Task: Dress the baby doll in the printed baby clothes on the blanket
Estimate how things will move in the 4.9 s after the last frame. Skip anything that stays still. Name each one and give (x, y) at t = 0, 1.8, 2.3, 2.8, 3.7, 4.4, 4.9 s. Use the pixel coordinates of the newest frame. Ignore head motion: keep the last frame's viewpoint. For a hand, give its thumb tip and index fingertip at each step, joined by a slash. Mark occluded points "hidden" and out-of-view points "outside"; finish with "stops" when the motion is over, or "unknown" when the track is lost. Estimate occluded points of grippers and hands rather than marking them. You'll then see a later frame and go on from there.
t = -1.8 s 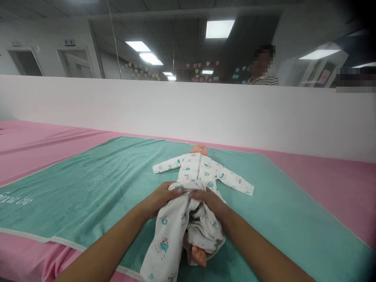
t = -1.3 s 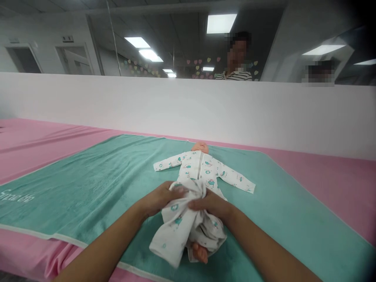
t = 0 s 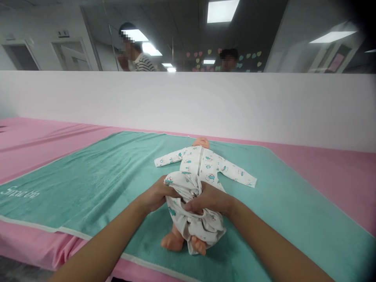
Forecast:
baby doll: (197, 176) (206, 193) (211, 189) (204, 185) (196, 173) stops
white printed baby pants: (193, 210) (179, 241) (188, 237) (194, 223) (189, 209) (192, 210) (192, 210)
left hand: (181, 197)/(191, 181) (172, 244)/(176, 241) (181, 241)/(183, 213) (168, 215)/(173, 197) (186, 172)/(186, 167) (187, 172)/(189, 169) (191, 175)/(195, 168)
right hand: (186, 210)/(193, 207) (183, 225)/(182, 216) (184, 222)/(174, 199) (190, 215)/(181, 201) (225, 162)/(226, 174) (222, 167)/(211, 174) (216, 168)/(212, 171)

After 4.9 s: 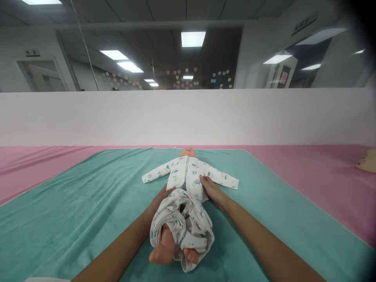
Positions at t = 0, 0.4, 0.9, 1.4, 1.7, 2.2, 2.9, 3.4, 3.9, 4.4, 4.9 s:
baby doll: (186, 186) (193, 187) (196, 191) (196, 191) (196, 191) (196, 191) (194, 183) stops
white printed baby pants: (183, 222) (183, 222) (201, 232) (199, 228) (197, 224) (197, 225) (198, 224) (200, 224) (202, 219) (202, 211) (198, 205)
white printed baby shirt: (188, 173) (192, 173) (196, 173) (196, 173) (196, 173) (194, 170) (189, 173) (190, 168) stops
left hand: (178, 188)/(182, 180) (181, 190)/(183, 188) (188, 230)/(195, 223) (187, 204)/(183, 227) (189, 207)/(181, 212) (184, 197)/(185, 195) (154, 182)/(151, 176) (195, 202)/(194, 203) (194, 196)/(195, 181) (183, 187)/(187, 173) (185, 174)/(184, 165)
right hand: (202, 176)/(199, 180) (210, 173)/(212, 180) (202, 212)/(201, 213) (202, 199)/(201, 196) (200, 194)/(198, 187) (197, 195)/(193, 180) (198, 193)/(204, 174) (199, 192)/(202, 173) (202, 188)/(198, 176) (203, 177)/(198, 171) (204, 176)/(198, 167)

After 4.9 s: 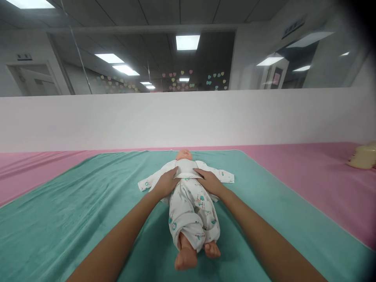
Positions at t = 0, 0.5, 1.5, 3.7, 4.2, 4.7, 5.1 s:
white printed baby pants: (193, 208) (195, 208) (193, 200) (195, 208) (197, 204) (198, 208) (198, 208)
left hand: (179, 177)/(179, 167) (175, 171)/(177, 169) (175, 161)/(176, 162) (179, 178)/(185, 179) (181, 180)/(187, 179) (180, 177)/(183, 177) (179, 180)/(182, 178)
right hand: (199, 178)/(193, 169) (197, 168)/(198, 168) (196, 161)/(193, 162) (202, 176)/(197, 178) unknown

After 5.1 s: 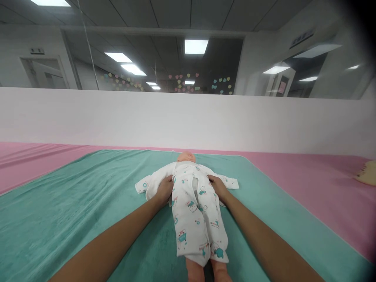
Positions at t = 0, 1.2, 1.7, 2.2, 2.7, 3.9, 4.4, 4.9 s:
left hand: (180, 183)/(183, 180) (176, 166)/(177, 171) (173, 168)/(174, 168) (176, 184)/(177, 167) (176, 182)/(177, 169) (181, 258)/(183, 264) (177, 259)/(182, 256) (174, 261)/(174, 268)
right hand: (207, 180)/(202, 182) (198, 168)/(196, 170) (197, 167)/(198, 167) (203, 175)/(203, 175) unknown

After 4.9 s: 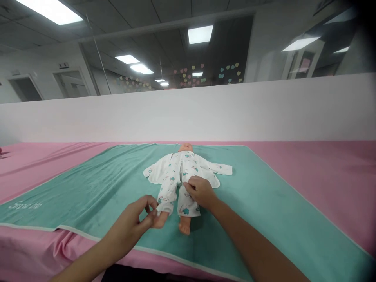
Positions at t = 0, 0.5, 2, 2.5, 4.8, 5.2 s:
white printed baby pants: (179, 186) (177, 189) (180, 185) (181, 184) (181, 191) (182, 198)
white printed baby shirt: (185, 161) (185, 161) (185, 161) (187, 161) (171, 157) (173, 158)
left hand: (155, 209)/(155, 214) (153, 222)/(158, 217) (190, 213)/(194, 212) (184, 222)/(191, 213) (171, 183)/(174, 182) (156, 189)/(157, 194)
right hand: (187, 183)/(196, 191) (186, 184)/(196, 191) (196, 175)/(199, 186) (206, 170)/(207, 180) (181, 189)/(180, 188) (202, 187)/(198, 191)

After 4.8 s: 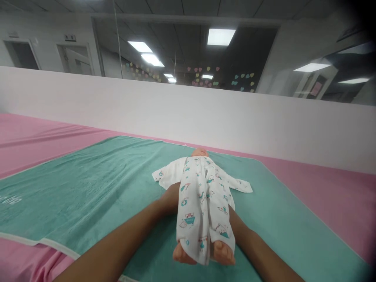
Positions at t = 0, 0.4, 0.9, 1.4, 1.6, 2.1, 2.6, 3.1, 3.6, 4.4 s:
white printed baby pants: (203, 210) (205, 219) stops
white printed baby shirt: (196, 166) (199, 167) (200, 169) (202, 168) (204, 169) (212, 173) (215, 177) (219, 179) (222, 177) (215, 172)
left hand: (193, 198)/(195, 196) (175, 204)/(177, 210) (165, 174)/(160, 175) (168, 176)/(165, 180) (171, 169)/(167, 175) (218, 187)/(218, 191) (219, 171)/(221, 167) (219, 169)/(216, 168) (220, 163)/(215, 162) (228, 182)/(229, 178)
right hand: (209, 210)/(204, 206) (231, 208)/(226, 214) (241, 190)/(241, 192) (231, 191)/(228, 189) (244, 185)/(238, 181) (238, 186)/(232, 185) (229, 190)/(229, 187) (254, 181)/(252, 184) (251, 182)/(248, 183) (248, 185)/(241, 185)

